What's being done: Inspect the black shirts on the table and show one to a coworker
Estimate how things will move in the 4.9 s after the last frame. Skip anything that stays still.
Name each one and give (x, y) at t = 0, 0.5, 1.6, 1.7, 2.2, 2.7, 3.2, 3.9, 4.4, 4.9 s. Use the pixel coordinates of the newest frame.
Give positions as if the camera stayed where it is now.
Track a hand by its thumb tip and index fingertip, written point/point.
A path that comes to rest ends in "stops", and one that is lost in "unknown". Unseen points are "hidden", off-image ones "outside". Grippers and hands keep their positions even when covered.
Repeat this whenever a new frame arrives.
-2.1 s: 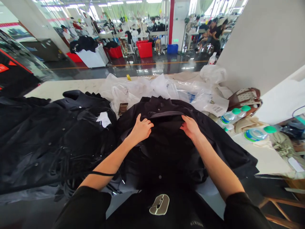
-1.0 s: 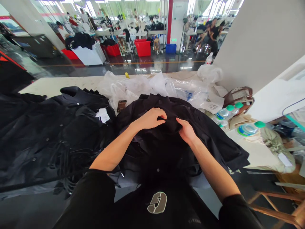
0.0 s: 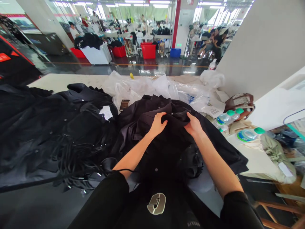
black collared shirt with snap buttons: (169, 141) (171, 138) (159, 145) (158, 145) (157, 135) (165, 139) (167, 141) (163, 138) (164, 137) (162, 135)
left hand: (166, 121)/(166, 115) (167, 121)/(168, 120) (164, 131)/(161, 128) (162, 130)/(161, 128) (171, 153)/(166, 152) (160, 137)/(162, 131) (158, 116)/(158, 119) (138, 123)/(141, 122) (142, 121)/(141, 121) (139, 118)/(140, 115)
right hand: (186, 112)/(184, 112) (185, 109)/(185, 108) (157, 124)/(159, 128) (155, 125)/(159, 129) (160, 114)/(167, 120) (177, 120)/(179, 122) (174, 151)/(180, 162) (191, 139)/(188, 137) (196, 132)/(193, 130) (194, 129)/(192, 127)

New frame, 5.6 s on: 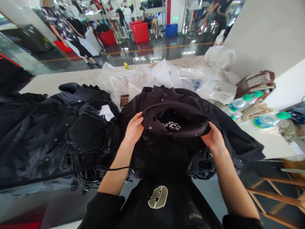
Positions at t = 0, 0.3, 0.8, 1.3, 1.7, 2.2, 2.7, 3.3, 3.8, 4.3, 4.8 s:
left hand: (144, 117)/(145, 112) (145, 116)/(145, 111) (145, 115)/(145, 110) (146, 116)/(145, 110) (145, 117)/(144, 110) (141, 114)/(140, 108) (141, 114)/(140, 108) (140, 116)/(139, 109) (161, 108)/(161, 108) (159, 98)/(157, 109) (155, 104)/(160, 98)
right hand: (207, 122)/(204, 118) (208, 120)/(205, 117) (211, 120)/(207, 116) (215, 120)/(211, 119) (217, 117)/(210, 117) (217, 116)/(210, 117) (217, 116)/(209, 115) (214, 115)/(208, 115) (210, 114)/(204, 115) (213, 110)/(208, 109) (216, 109)/(209, 108)

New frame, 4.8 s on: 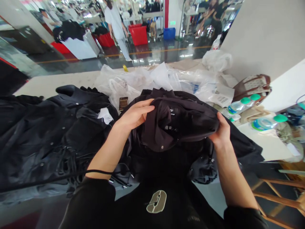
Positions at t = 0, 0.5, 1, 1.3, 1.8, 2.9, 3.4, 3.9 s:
left hand: (157, 108)/(161, 102) (155, 109)/(159, 98) (159, 121)/(157, 119) (155, 116)/(154, 119) (152, 113)/(152, 116) (124, 96)/(123, 97) (126, 99)/(123, 100) (123, 91)/(124, 89)
right hand: (216, 112)/(209, 112) (220, 114)/(212, 112) (217, 114)/(212, 111) (220, 114)/(213, 111) (219, 114)/(214, 111) (192, 126)/(194, 130) unknown

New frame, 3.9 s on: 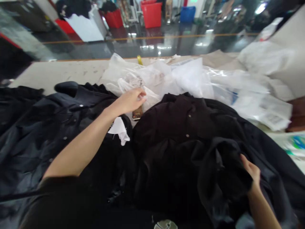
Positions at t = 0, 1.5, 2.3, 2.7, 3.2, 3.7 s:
black collared shirt with snap buttons: (214, 181) outside outside outside outside (253, 216)
left hand: (145, 102)/(146, 99) (191, 183)/(192, 174) (190, 188)/(191, 160) (200, 195)/(200, 159) (202, 190)/(204, 154) (211, 198)/(213, 190)
right hand: (239, 156)/(243, 170) outside outside outside/(294, 182) (303, 183)/(287, 174) outside

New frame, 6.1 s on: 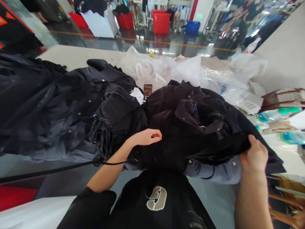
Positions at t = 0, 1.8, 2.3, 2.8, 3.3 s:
black collared shirt with snap buttons: (203, 137) (194, 128) (196, 126) stops
left hand: (159, 138)/(161, 139) (150, 83)/(147, 86) (149, 84)/(147, 86) (147, 85)/(145, 85) (151, 85)/(146, 86)
right hand: (248, 136)/(251, 144) (215, 138)/(215, 140) stops

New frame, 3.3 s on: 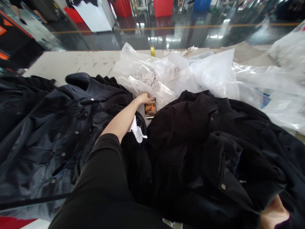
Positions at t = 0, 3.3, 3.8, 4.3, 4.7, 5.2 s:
black collared shirt with snap buttons: (234, 181) outside outside outside (267, 220) outside
left hand: (155, 99)/(149, 99) outside outside outside outside outside

